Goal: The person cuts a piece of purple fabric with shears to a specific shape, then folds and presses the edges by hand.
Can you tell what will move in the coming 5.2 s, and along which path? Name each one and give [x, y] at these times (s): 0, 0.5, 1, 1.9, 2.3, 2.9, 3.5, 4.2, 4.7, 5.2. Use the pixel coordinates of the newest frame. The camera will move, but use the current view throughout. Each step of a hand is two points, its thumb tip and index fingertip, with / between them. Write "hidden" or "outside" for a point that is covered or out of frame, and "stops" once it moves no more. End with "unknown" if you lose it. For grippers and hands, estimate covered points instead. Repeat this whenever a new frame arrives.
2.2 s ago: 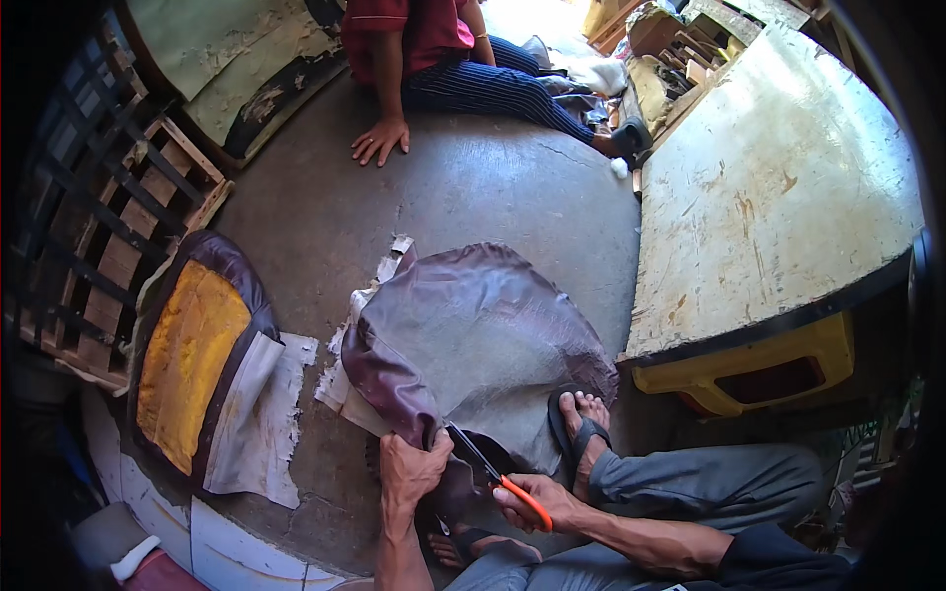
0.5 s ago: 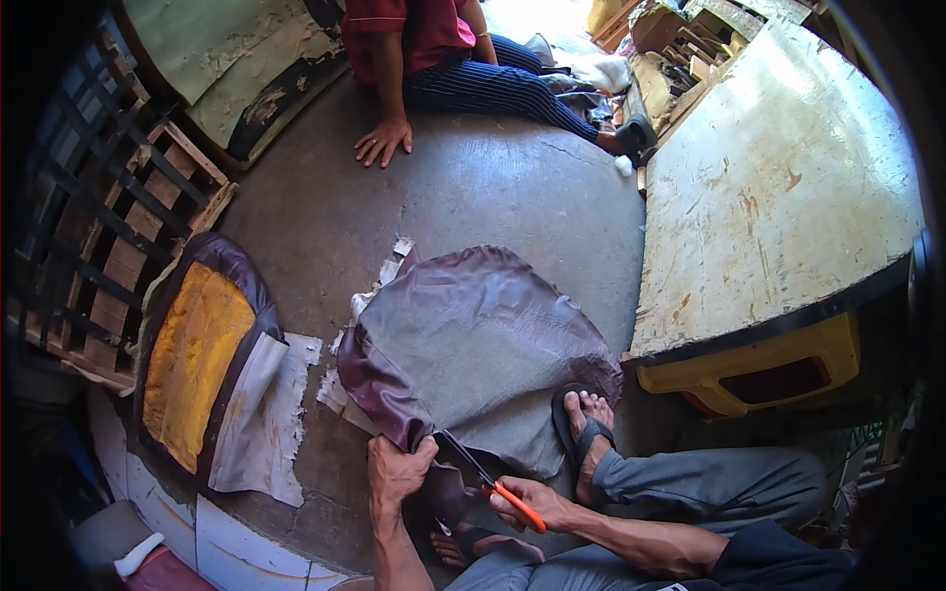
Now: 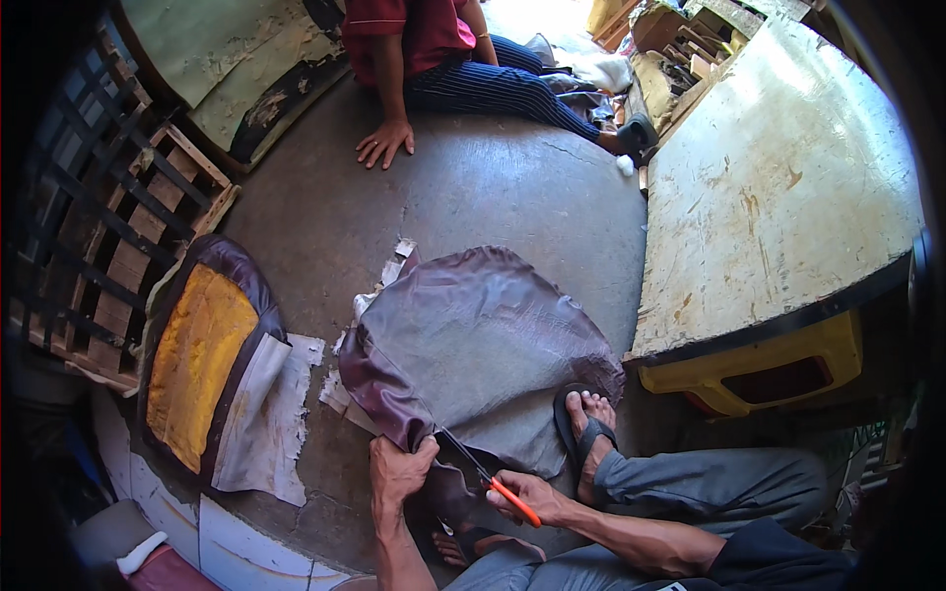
orange-handled shears: [491, 482] [490, 484] [474, 455] [468, 450] [466, 446] [464, 444] [489, 470] [481, 475] [470, 465] [452, 451]
purple strip with white lining: [384, 396] [382, 398] [385, 395] [381, 393] [380, 395] [381, 393] [378, 389] [367, 392] stops
left hand: [430, 436]/[414, 435] [429, 436]/[412, 437] [436, 436]/[421, 437] [427, 436]/[413, 439] [423, 439]/[411, 441] [424, 442]/[411, 437] [412, 402]/[408, 396] [417, 410]/[399, 400] [409, 415]/[397, 410] [405, 418]/[397, 409]
right hand: [485, 494]/[490, 495] [486, 494]/[487, 495] [471, 460]/[461, 466] [466, 452]/[453, 465] [460, 453]/[456, 460] [456, 450]/[460, 457] [478, 481]/[492, 475] [473, 486]/[485, 481] [462, 476]/[473, 478] [445, 462]/[455, 464]

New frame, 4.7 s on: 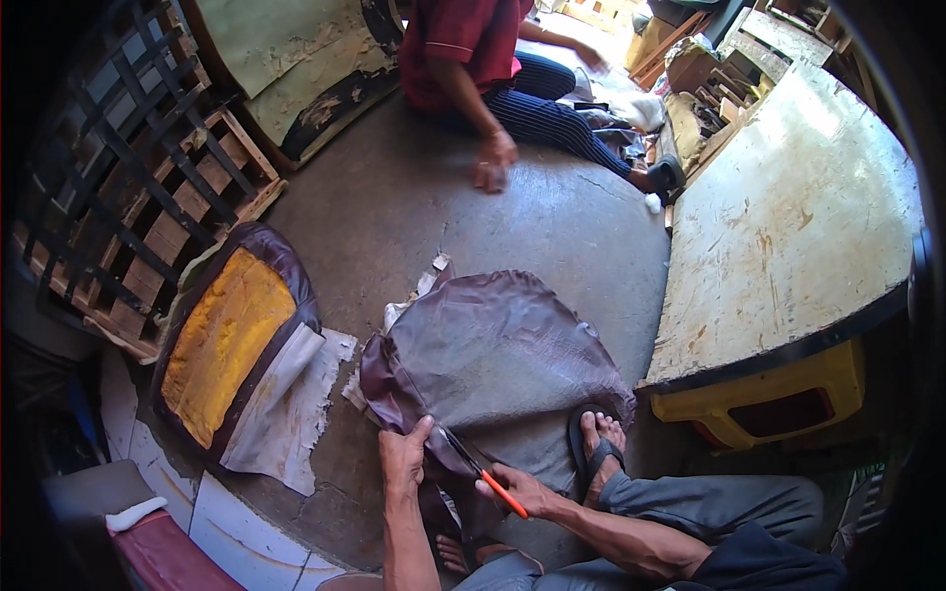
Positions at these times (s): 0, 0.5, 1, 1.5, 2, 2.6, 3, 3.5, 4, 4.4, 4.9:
orange-handled shears: [483, 473] [468, 457] [461, 447] [452, 440] [452, 435] [452, 443] [464, 456] [463, 457] [453, 451] [449, 448] [442, 453]
left hand: [431, 418]/[418, 413] [427, 420]/[420, 411] [427, 422]/[420, 410] [426, 424]/[416, 409] [384, 396]/[396, 380] [418, 401]/[411, 387] [405, 403]/[402, 394] [406, 405]/[404, 396] [407, 410]/[404, 398] stops
right hand: [475, 482]/[484, 486] [460, 467]/[468, 470] [453, 458]/[456, 462] [445, 447]/[450, 453] [443, 445]/[455, 446] [439, 453]/[464, 451] [456, 462]/[464, 469] [456, 467]/[467, 473] [445, 459]/[455, 465] [440, 457]/[447, 461] [432, 461]/[445, 469]

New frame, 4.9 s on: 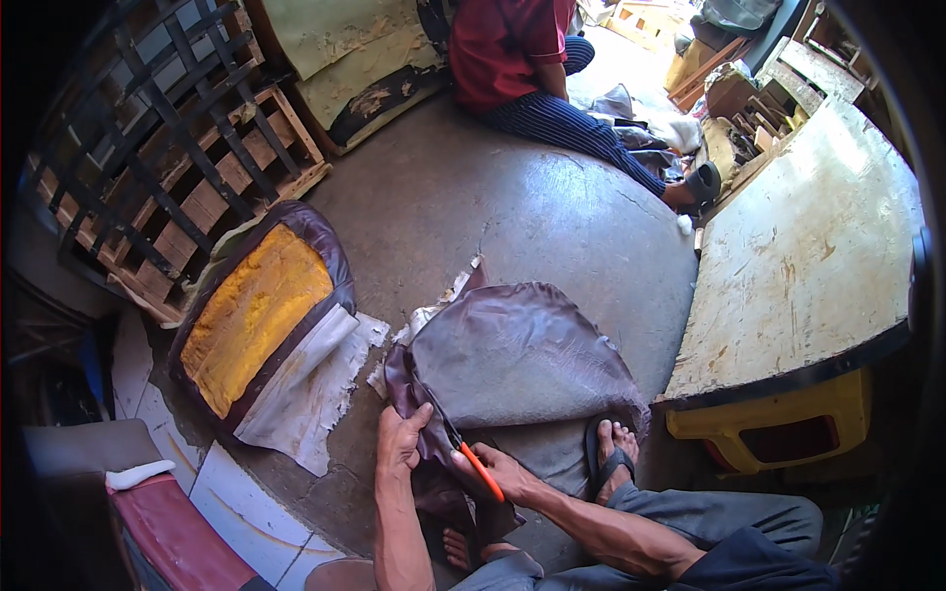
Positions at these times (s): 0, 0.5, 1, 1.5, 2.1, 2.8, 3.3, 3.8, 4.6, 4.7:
orange-handled shears: [463, 446] [463, 441] [462, 441] [469, 451] [478, 464] [473, 469] [473, 469] [488, 468] [472, 456] [470, 453]
right hand: [453, 452]/[462, 462] [458, 445]/[457, 456] [455, 446]/[460, 461] [459, 459]/[473, 465] [465, 475]/[493, 476] [460, 479]/[490, 475] [459, 483]/[493, 476] [476, 480]/[501, 480] [467, 466]/[475, 473] [466, 463]/[472, 471]

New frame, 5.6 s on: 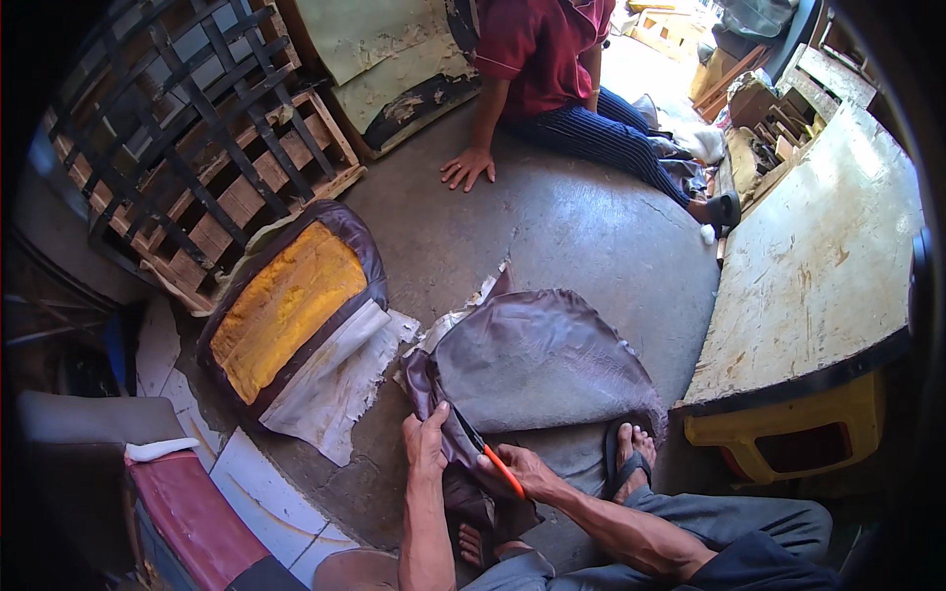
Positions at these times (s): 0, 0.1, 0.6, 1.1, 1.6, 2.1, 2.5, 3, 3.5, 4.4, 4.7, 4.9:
orange-handled shears: [485, 448] [480, 444] [477, 443] [484, 456] [473, 452] [474, 454] [486, 428] [458, 399] [437, 375] [484, 489] [474, 488] [471, 490]
purple strip with white lining: [421, 387] [419, 388] [420, 388] [415, 387] [410, 389] [410, 390] [410, 394] [413, 396] [414, 403] [388, 397] stops
left hand: [445, 401]/[442, 397] [446, 400]/[443, 396] [435, 395]/[441, 393] [435, 391]/[433, 382] [430, 397]/[425, 388] [430, 400]/[426, 393] [431, 403]/[428, 400] [420, 405]/[420, 397] [410, 414]/[411, 384] [406, 393]/[393, 383] stops
right hand: [479, 457]/[488, 465] [476, 455]/[485, 462] [468, 454]/[480, 461] [474, 468]/[493, 468] [464, 465]/[477, 469] [464, 465]/[474, 469] [488, 438]/[507, 415] [461, 411]/[474, 385] [442, 395]/[445, 357] [467, 498]/[493, 500] [458, 496]/[475, 500] [454, 499]/[467, 503]

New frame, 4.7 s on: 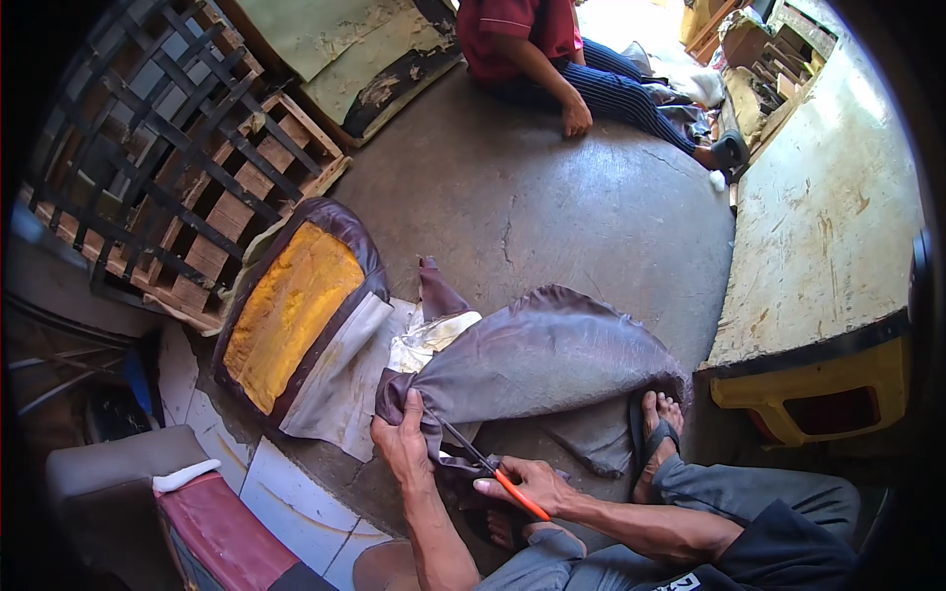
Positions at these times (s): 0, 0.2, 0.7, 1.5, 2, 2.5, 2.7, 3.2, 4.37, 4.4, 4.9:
orange-handled shears: [495, 473] [492, 476] [490, 474] [483, 481] [478, 478] [472, 475] [474, 482] [472, 488] [465, 497] stops
rounded purple fabric panel: [559, 369] [556, 370] [554, 370] [548, 373] [545, 374] [546, 373] [539, 376] stops
purple strip with white lining: [396, 393] [395, 394] [396, 395] [390, 398] [388, 398] [390, 398] [385, 402] [380, 404] [378, 415] [377, 415] [385, 411]
left hand: [415, 386]/[405, 377] [412, 389]/[402, 381] [414, 387]/[406, 380] [408, 391]/[402, 383] [407, 391]/[400, 381] [406, 391]/[402, 384] [401, 396]/[397, 389] [395, 396]/[391, 389] [386, 404]/[376, 398] stops
right hand: [478, 484]/[498, 484] [475, 487]/[490, 488] [470, 481]/[482, 487] [463, 486]/[481, 501] [458, 480]/[476, 499] [452, 476]/[475, 493] [452, 485]/[479, 501] [451, 490]/[473, 506] [446, 501]/[471, 513] [445, 500]/[470, 511] [443, 493]/[467, 507]

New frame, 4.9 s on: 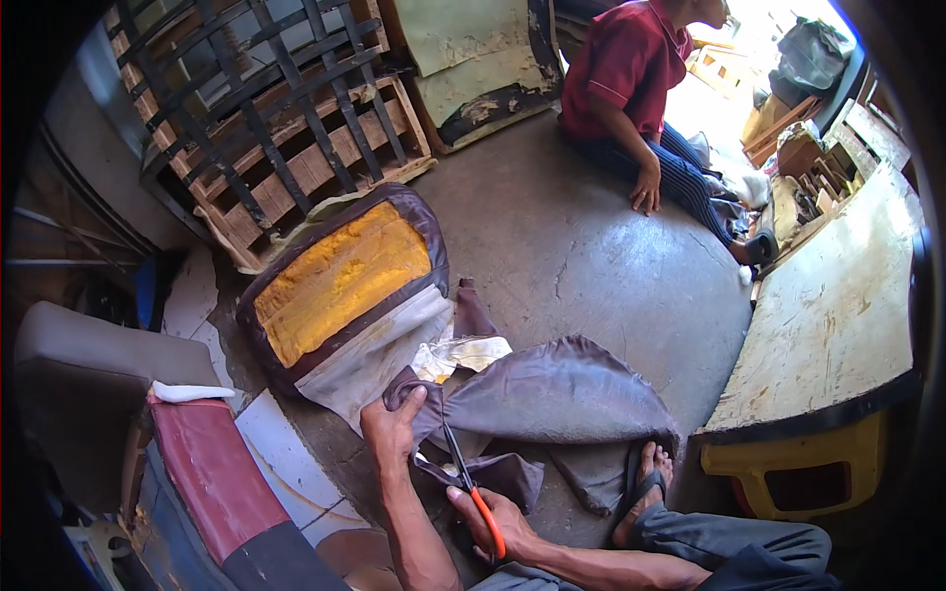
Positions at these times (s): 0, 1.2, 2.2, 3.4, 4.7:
orange-handled shears: [471, 491] [465, 486] [460, 491] [451, 485] [679, 327]
purple strip with white lining: [414, 396] [412, 396] [406, 399] [404, 402] [355, 429]
left hand: [422, 388]/[407, 378] [412, 383]/[400, 373] [408, 384]/[400, 383] [401, 386]/[395, 385] [514, 412]/[506, 406]
right hand: [453, 488]/[466, 509] [446, 485]/[463, 512] [447, 487]/[458, 512] [437, 479]/[450, 507] [584, 373]/[580, 331]

